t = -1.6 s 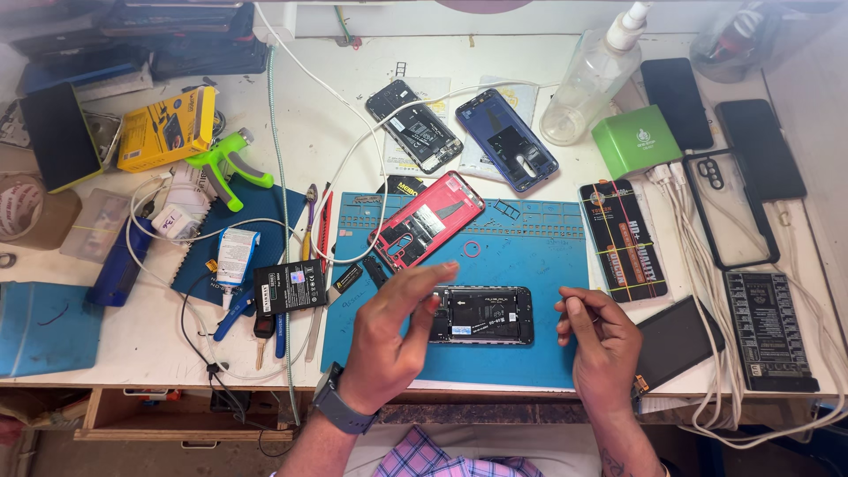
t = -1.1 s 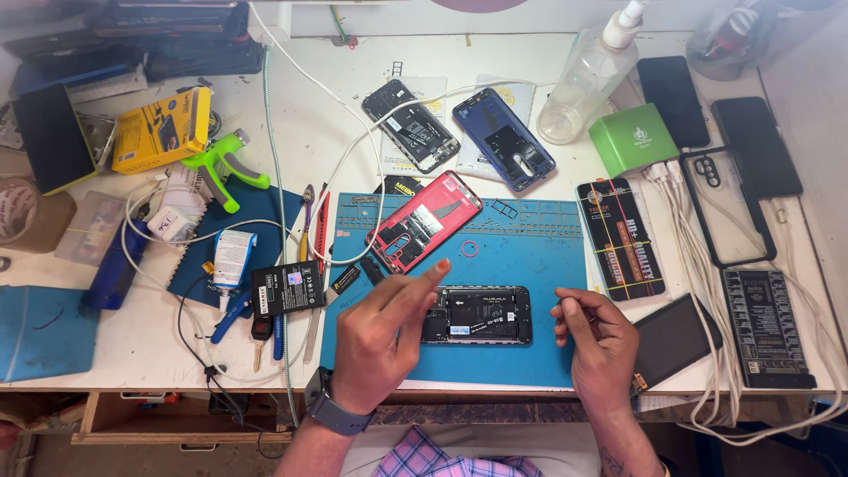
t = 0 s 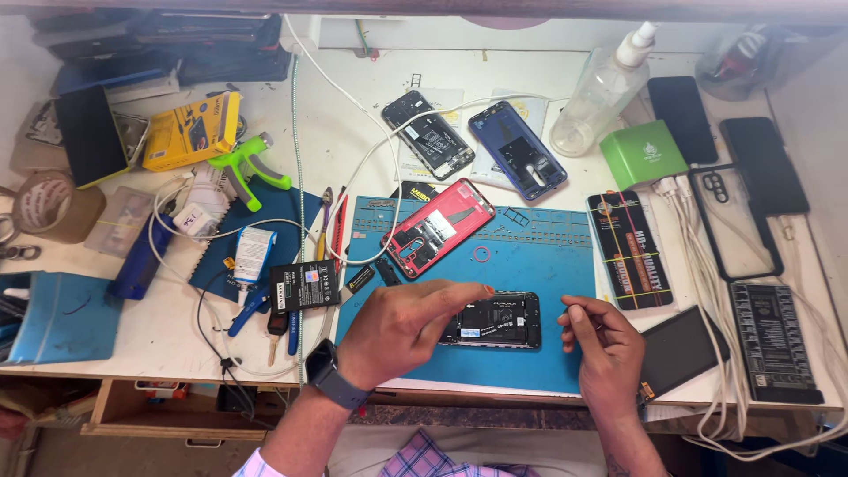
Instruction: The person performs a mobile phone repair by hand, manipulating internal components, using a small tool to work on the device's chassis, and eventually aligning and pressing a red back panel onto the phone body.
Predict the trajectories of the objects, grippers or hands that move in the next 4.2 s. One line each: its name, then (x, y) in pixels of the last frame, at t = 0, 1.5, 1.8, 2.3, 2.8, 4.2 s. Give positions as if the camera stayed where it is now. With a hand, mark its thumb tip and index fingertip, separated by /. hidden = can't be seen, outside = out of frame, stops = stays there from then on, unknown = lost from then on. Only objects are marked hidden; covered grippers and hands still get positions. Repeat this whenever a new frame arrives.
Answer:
red phone back panel: (439, 229) (439, 229) (439, 229) (438, 229) (508, 298) (572, 286)
left hand: (458, 311)/(484, 290) (352, 304)/(342, 283) (380, 306)/(375, 286) (414, 283)/(410, 278) (428, 334)/(434, 316) (314, 227)/(303, 235)
right hand: (575, 311)/(567, 298) (571, 317)/(562, 305) (569, 318)/(560, 306) (567, 323)/(559, 311) (565, 301)/(552, 260) (644, 271)/(569, 233)

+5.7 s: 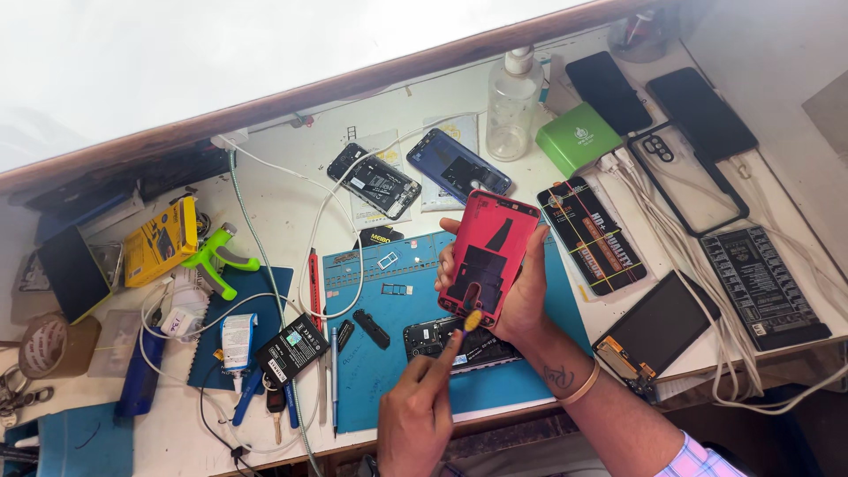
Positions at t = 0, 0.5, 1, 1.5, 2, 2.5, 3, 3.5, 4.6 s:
red phone back panel: (488, 256) (514, 255) (510, 259) (513, 256) (552, 276) (490, 259) stops
yellow and purple toothbrush: (448, 358) (481, 357) (473, 343) (480, 345) (511, 369) (470, 359) (455, 355) (427, 337) (458, 362)
left hand: (438, 380)/(452, 328) (482, 393)/(472, 339) (476, 379)/(470, 321) (481, 377)/(474, 318) (498, 393)/(505, 340) (460, 379)/(468, 361) (448, 389)/(463, 335) (421, 374)/(434, 324) (441, 391)/(454, 339)
right hand: (554, 226)/(445, 223) (576, 277)/(486, 211) (569, 285)/(483, 217) (579, 276)/(488, 217) (617, 265)/(521, 243) (548, 228)/(450, 233) (564, 228)/(459, 225) stops

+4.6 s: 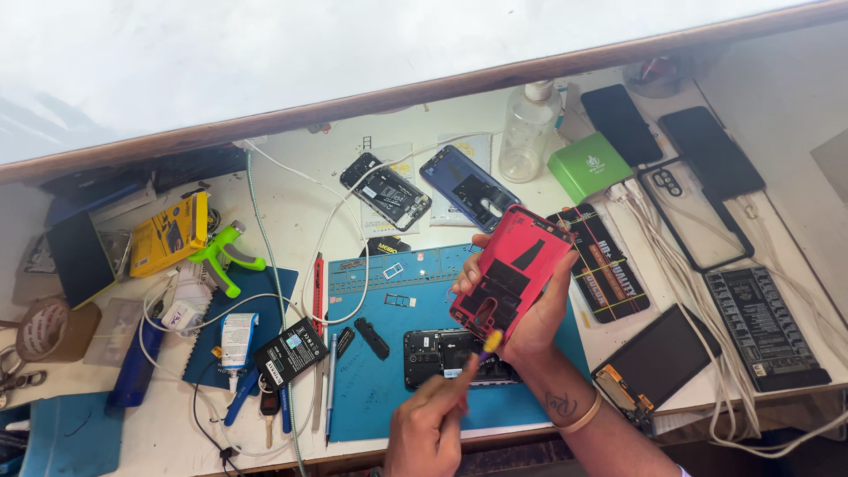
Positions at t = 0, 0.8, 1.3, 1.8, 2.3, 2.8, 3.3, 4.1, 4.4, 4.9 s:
red phone back panel: (511, 274) (512, 272) (499, 275) (456, 329) (473, 299) (486, 304) (485, 308) (476, 337) (490, 315) (508, 260)
yellow and purple toothbrush: (468, 372) (466, 372) (420, 342) (385, 286) (380, 312) (416, 327) (455, 362) (388, 316) (380, 312) (455, 348)
left hand: (448, 400)/(465, 348) (446, 398)/(465, 348) (413, 379)/(423, 329) (407, 304)/(405, 299) (388, 333)/(383, 299) (407, 369)/(430, 318) (425, 384)/(456, 340) (407, 336)/(391, 299) (429, 325)/(412, 303) (443, 396)/(454, 337)
right hand: (584, 251)/(478, 236) (588, 264)/(480, 236) (571, 248)/(465, 240) (481, 271)/(418, 314) (502, 305)/(483, 279) (525, 303)/(504, 278) (521, 306)/(502, 282) (509, 315)/(486, 300) (501, 327)/(475, 248) (529, 248)/(456, 225)

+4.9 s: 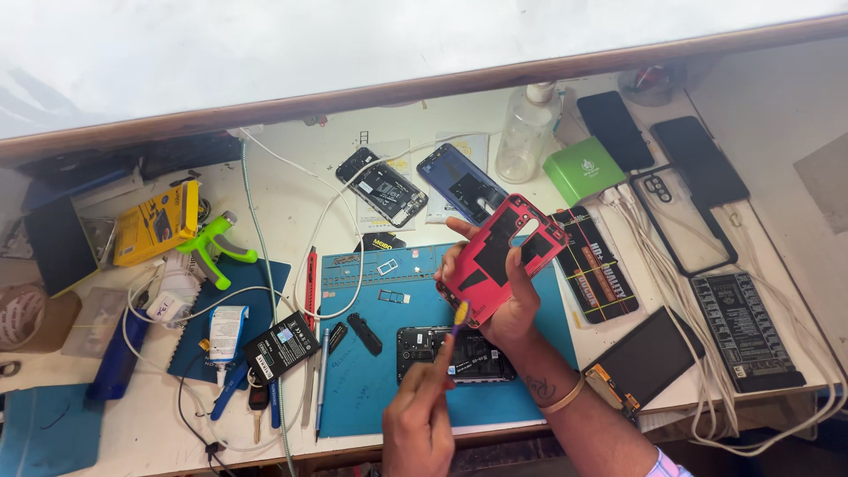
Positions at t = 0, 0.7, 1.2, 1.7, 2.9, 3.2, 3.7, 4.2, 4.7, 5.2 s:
red phone back panel: (504, 260) (493, 263) (514, 277) (522, 279) (500, 269) (499, 271) (497, 274) (496, 274) (492, 276) (432, 329)
yellow and purple toothbrush: (448, 347) (434, 347) (456, 356) (468, 352) (417, 341) (425, 349) (419, 349) (428, 352) (434, 357) (342, 296)
left hand: (434, 395)/(447, 336) (422, 393)/(439, 342) (442, 410)/(444, 343) (460, 396)/(458, 334) (395, 383)/(425, 325) (393, 387)/(425, 331) (388, 384)/(421, 329) (395, 394)/(426, 337) (399, 391)/(425, 338) (372, 325)/(348, 283)
right hand: (525, 249)/(452, 224) (527, 238)/(440, 239) (527, 291)/(467, 244) (529, 293)/(484, 249) (537, 246)/(455, 244) (533, 254)/(451, 249) (528, 259)/(445, 255) (527, 258)/(447, 255) (527, 250)/(446, 253) (448, 286)/(385, 323)

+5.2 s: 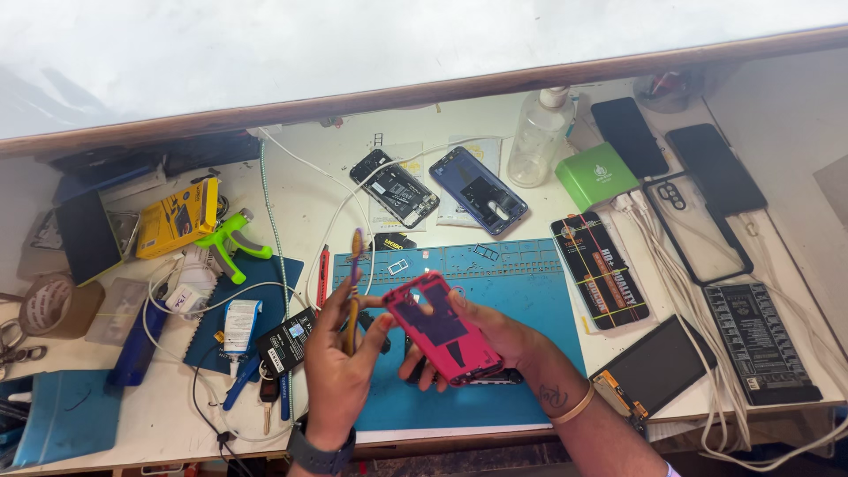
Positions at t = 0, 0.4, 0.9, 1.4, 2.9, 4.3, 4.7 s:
red phone back panel: (441, 327) (401, 299) (414, 302) (432, 273) (431, 273) (416, 280) (484, 227)
yellow and purple toothbrush: (354, 291) (298, 285) (317, 292) (435, 344) (419, 341) (370, 280) (425, 318)
left hand: (382, 320)/(360, 278) (346, 296)/(332, 284) (354, 306)/(342, 290) (414, 384)/(436, 331) (398, 375)/(415, 322) (391, 298)/(363, 263) (408, 360)/(420, 304)
right hand: (459, 285)/(395, 320) (455, 293)/(413, 269) (437, 298)/(415, 269) (459, 269)/(444, 244) (460, 272)/(447, 253) (435, 304)/(408, 291) (473, 253)/(446, 233)

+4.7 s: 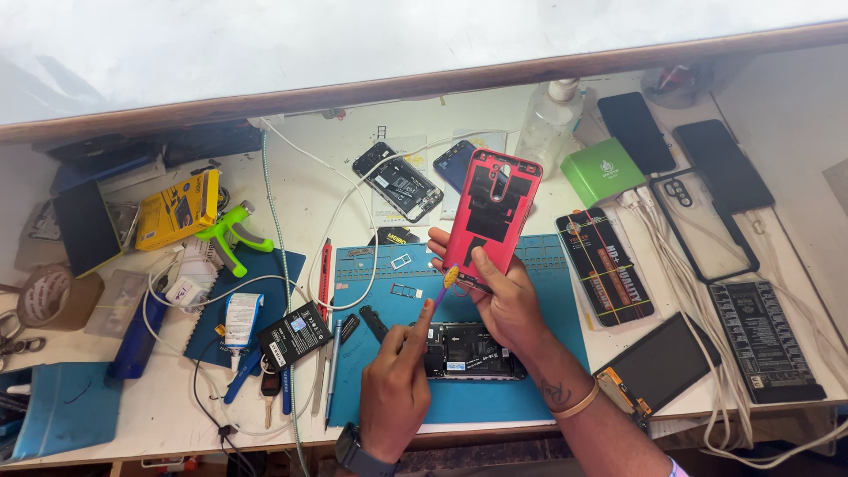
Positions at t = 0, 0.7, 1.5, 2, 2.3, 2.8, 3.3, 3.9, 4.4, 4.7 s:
red phone back panel: (492, 220) (496, 222) (488, 227) (486, 231) (478, 234) (439, 282) (359, 340) (374, 368) (387, 364) (408, 358)
yellow and purple toothbrush: (431, 311) (436, 315) (471, 333) (426, 315) (315, 274) (292, 291) stops
opened black phone body: (465, 351) (465, 351) (465, 351) (465, 351) (465, 351) (465, 351) (465, 351) (476, 356) (482, 342) (484, 330)
left hand: (412, 353)/(425, 297) (421, 357)/(435, 303) (457, 373)/(468, 328) (410, 359)/(425, 306) (304, 308)/(308, 268) (378, 331)/(389, 289) (306, 349)/(372, 294) (325, 360)/(385, 321) (346, 355)/(399, 328) (377, 338)/(420, 333)
right hand: (480, 246)/(452, 226) (484, 245)/(453, 228) (529, 245)/(449, 240) (526, 245)/(450, 239) (521, 235)/(448, 236) (486, 255)/(416, 291) (488, 306)/(452, 329) (468, 395)/(464, 313) (461, 365)/(476, 309) (485, 329)/(476, 304)

